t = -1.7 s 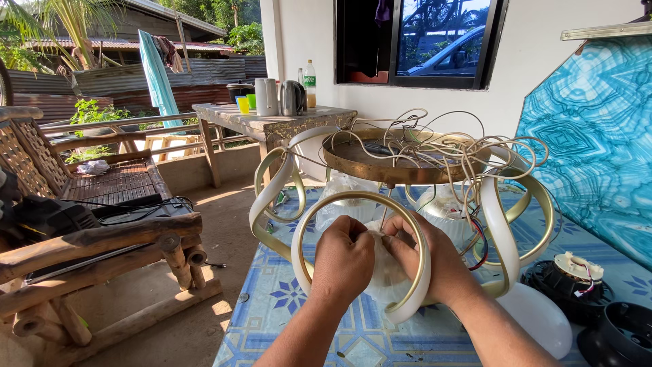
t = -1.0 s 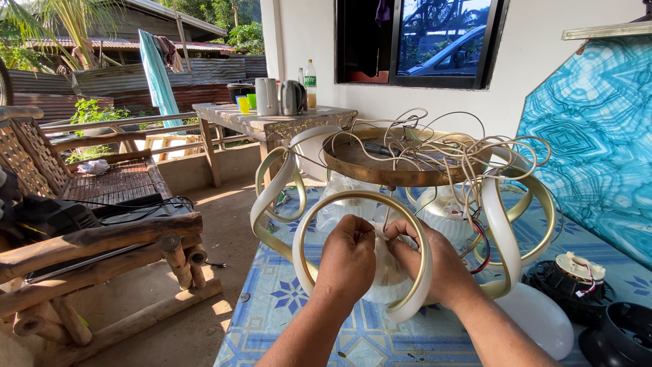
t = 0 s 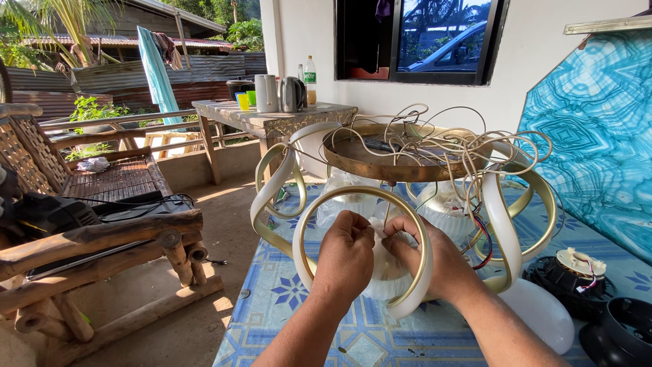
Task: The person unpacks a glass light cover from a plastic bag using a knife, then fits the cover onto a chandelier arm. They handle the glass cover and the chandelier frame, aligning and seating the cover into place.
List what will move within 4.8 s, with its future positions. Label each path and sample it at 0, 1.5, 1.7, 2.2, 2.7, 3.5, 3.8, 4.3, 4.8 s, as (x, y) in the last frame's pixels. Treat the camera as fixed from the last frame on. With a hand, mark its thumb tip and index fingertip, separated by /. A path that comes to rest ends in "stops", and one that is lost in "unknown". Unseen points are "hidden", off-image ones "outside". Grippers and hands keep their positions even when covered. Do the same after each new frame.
left hand: (367, 228)/(370, 229) (378, 241)/(381, 227) (374, 241)/(373, 234) (373, 247)/(374, 238) (370, 232)/(373, 231) (375, 250)/(376, 244) (377, 256)/(381, 246) (379, 238)/(384, 236) (375, 226)/(377, 220)
right hand: (389, 245)/(385, 237) (392, 235)/(382, 230) (393, 237)/(389, 220) (387, 240)/(382, 233) (382, 254)/(383, 232) (387, 233)/(396, 240) (391, 232)/(392, 245) (393, 233)/(388, 233) (403, 241)/(392, 237)

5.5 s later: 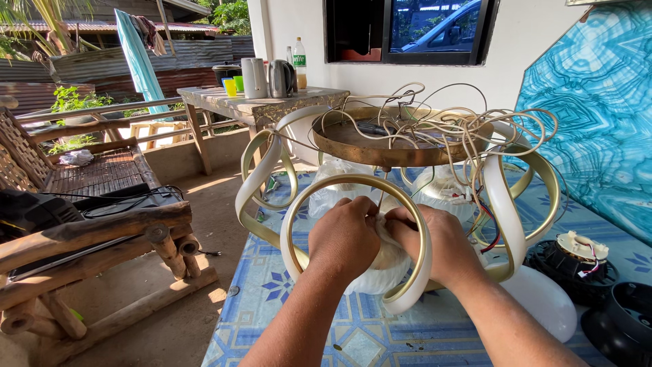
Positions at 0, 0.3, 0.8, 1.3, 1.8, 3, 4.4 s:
glass light cover in a plastic bag: (385, 260) (386, 263) (392, 262) (391, 263) (388, 269) (395, 265) (397, 268)
left hand: (369, 219)/(370, 213) (372, 219)/(370, 221) (376, 225)/(380, 216) (373, 237)/(372, 225) (372, 231)/(365, 226) (377, 231)/(374, 225) (379, 233)/(373, 221)
right hand: (389, 224)/(385, 218) (386, 227)/(381, 218) (396, 223)/(394, 207) (389, 226)/(387, 208) (380, 232)/(386, 223) (390, 236)/(389, 237) (390, 229)/(395, 220)

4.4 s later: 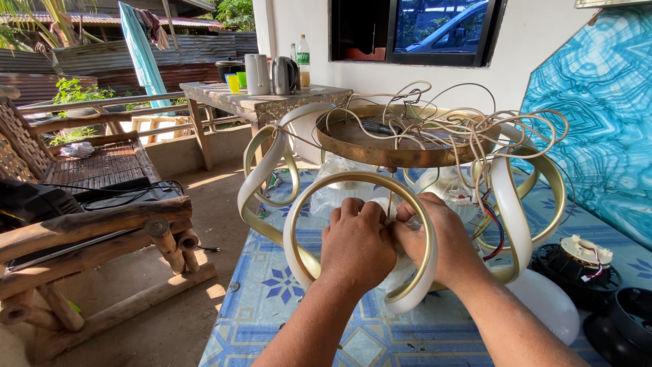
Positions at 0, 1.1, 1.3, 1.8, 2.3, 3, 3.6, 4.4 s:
gold and white looped chandelier: (404, 168) (397, 174) (405, 175) (409, 173) (410, 176) (428, 167) stops
glass light cover in a plastic bag: (401, 267) (373, 251) (384, 250) (408, 247) (439, 253) (427, 230) stops
left hand: (384, 232)/(378, 219) (320, 217)/(305, 196) (325, 216)/(332, 212) (369, 232)/(379, 224) (425, 258)/(416, 252) (406, 100)/(381, 54) outside (479, 53)/(445, 32)
right hand: (396, 228)/(401, 220) (485, 229)/(520, 195) (464, 234)/(536, 186) (496, 208)/(539, 177) (519, 197)/(551, 171) (508, 131)/(547, 91) (545, 14)/outside (529, 62)/(555, 29)

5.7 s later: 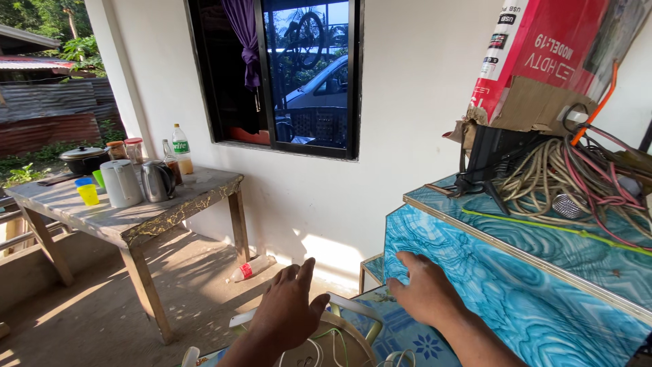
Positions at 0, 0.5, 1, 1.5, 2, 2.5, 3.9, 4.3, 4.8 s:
left hand: (327, 300)/(307, 261) (424, 226)/(400, 198) (429, 225)/(411, 202) (403, 220)/(382, 185) (411, 208)/(390, 165) (403, 217)/(389, 175) (446, 161)/(456, 147) (457, 158)/(471, 146) (464, 163)/(480, 150)
right hand: (390, 282)/(401, 254) (469, 228)/(481, 203) (472, 231)/(485, 203) (461, 227)/(484, 190) (449, 236)/(476, 198) (450, 242)/(490, 206) (482, 197)/(532, 176) (484, 193)/(528, 184) (530, 194)/(563, 190)

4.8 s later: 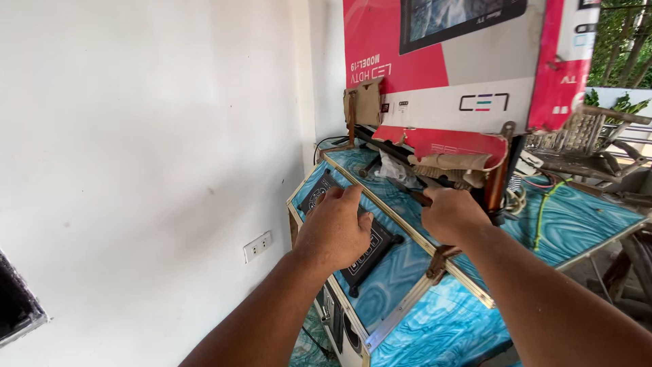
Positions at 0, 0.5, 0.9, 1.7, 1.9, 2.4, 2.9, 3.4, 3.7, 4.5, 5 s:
knife with a wooden handle: (410, 192) (409, 200) (388, 179) (639, 226) outside outside outside outside outside outside outside
left hand: (367, 217)/(355, 188) (370, 213)/(355, 187) (388, 205)/(370, 214) outside/(624, 274) outside outside outside outside outside outside outside
right hand: (431, 213)/(432, 193) (422, 215)/(425, 213) (409, 200)/(410, 196) outside/(639, 290) outside outside outside outside outside outside outside

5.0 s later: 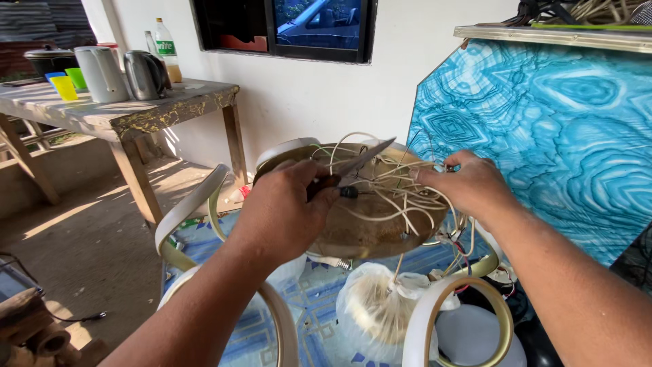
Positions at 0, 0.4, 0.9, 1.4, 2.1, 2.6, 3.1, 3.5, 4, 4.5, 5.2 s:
gold and white looped chandelier: (351, 229) (354, 228) (348, 243) (344, 246) (347, 256) (347, 256) (347, 256) (347, 256) (347, 256) (346, 256) (340, 232)
glass light cover in a plastic bag: (379, 314) (383, 307) (391, 329) (376, 324) (374, 334) (374, 334) (374, 334) (374, 334) (370, 334) (367, 320) (412, 320)
knife with a wooden handle: (346, 169) (398, 254) (358, 354) (321, 326) outside outside outside outside outside outside outside
left hand: (329, 190)/(323, 176) (363, 246)/(350, 225) (346, 339)/(338, 318) (311, 306)/(305, 290) outside outside outside outside outside outside (374, 313)/(369, 280)
right hand: (421, 178)/(451, 166) (442, 210)/(453, 192) (448, 251)/(435, 259) (427, 257)/(407, 264) (443, 290)/(440, 283) (422, 304)/(413, 294) (424, 308)/(426, 297) (400, 292)/(395, 281) (415, 257)/(398, 258) (399, 243)/(390, 238) (432, 189)/(427, 185)

